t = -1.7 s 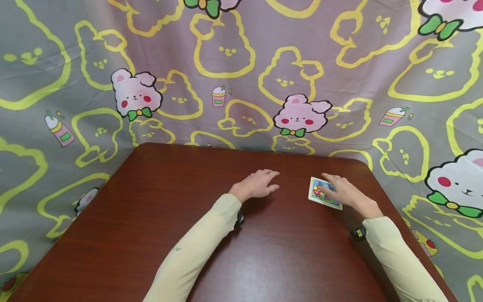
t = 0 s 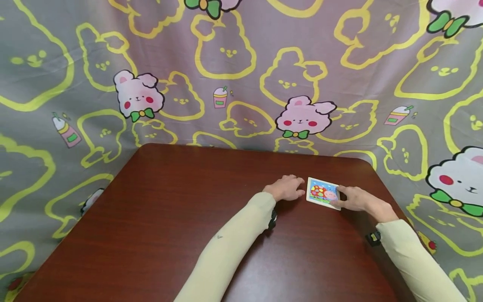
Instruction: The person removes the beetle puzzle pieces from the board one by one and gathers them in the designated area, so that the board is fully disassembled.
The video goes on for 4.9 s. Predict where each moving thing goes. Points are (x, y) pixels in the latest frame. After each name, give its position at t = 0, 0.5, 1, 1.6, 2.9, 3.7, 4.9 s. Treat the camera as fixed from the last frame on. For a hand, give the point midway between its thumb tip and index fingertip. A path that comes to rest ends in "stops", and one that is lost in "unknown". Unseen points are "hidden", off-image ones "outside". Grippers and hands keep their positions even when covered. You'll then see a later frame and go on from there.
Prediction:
wooden beetle puzzle board: (324, 193) (318, 191) (314, 191) (303, 196) (290, 194) (280, 191) (261, 191)
left hand: (304, 188) (307, 190) (303, 191) (294, 194) unknown
right hand: (334, 197) (328, 195) (323, 194) (313, 197) (300, 197) (289, 194) (271, 198)

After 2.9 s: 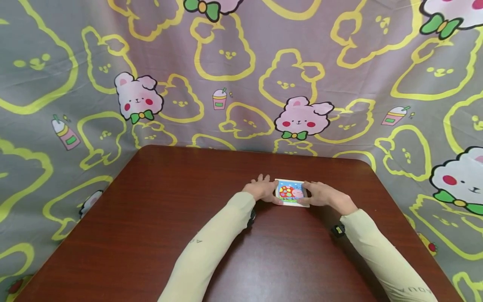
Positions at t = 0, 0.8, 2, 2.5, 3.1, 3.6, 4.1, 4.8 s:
wooden beetle puzzle board: (291, 192) (280, 190) (261, 190) (255, 191) stops
right hand: (300, 196) (289, 193) (271, 198) (265, 198) (261, 186) (255, 176) (248, 178) (246, 184)

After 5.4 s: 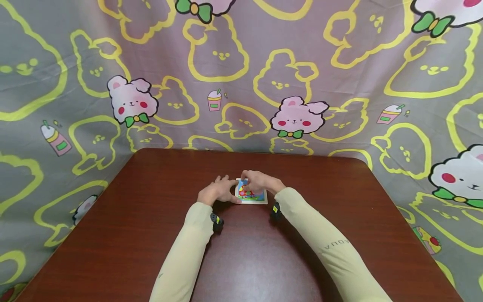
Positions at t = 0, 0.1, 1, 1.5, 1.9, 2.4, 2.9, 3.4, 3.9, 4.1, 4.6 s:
blue and red corner puzzle piece: (242, 183) (242, 183) (242, 182) (242, 181) (242, 180) (245, 178) (255, 176) (261, 176) (269, 178) (272, 180) (280, 181)
right hand: (242, 185) (242, 185) (242, 183) (242, 182) (243, 180) (244, 177) (254, 173) (261, 174) (270, 176) (272, 176) (281, 178)

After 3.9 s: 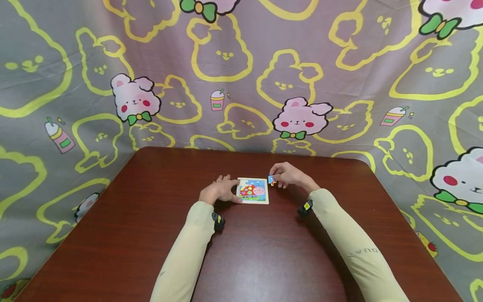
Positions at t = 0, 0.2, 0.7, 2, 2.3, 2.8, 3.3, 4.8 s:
blue and red corner puzzle piece: (271, 180) (274, 181) (281, 182) (287, 187) stops
right hand: (271, 177) (274, 177) (283, 180) (275, 179) (267, 178) (258, 180) (253, 183) (252, 185)

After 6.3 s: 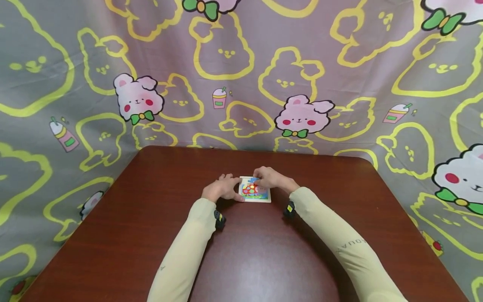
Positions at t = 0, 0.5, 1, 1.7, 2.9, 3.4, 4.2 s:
blue edge puzzle piece: (254, 180) (254, 179) (262, 178) (277, 179) (299, 180) stops
right hand: (253, 183) (253, 180) (264, 178) (280, 181) (303, 181) (304, 185) (306, 185)

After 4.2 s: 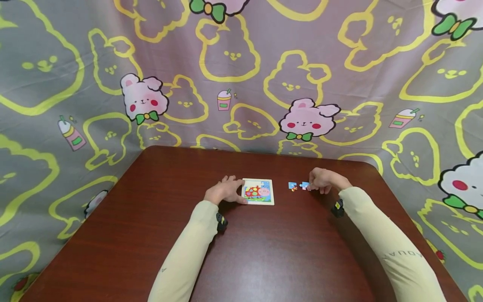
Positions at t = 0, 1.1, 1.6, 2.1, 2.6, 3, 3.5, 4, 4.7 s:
right hand: (310, 188) (286, 182) (272, 181) (267, 184) (267, 187) (267, 186) (267, 184) stops

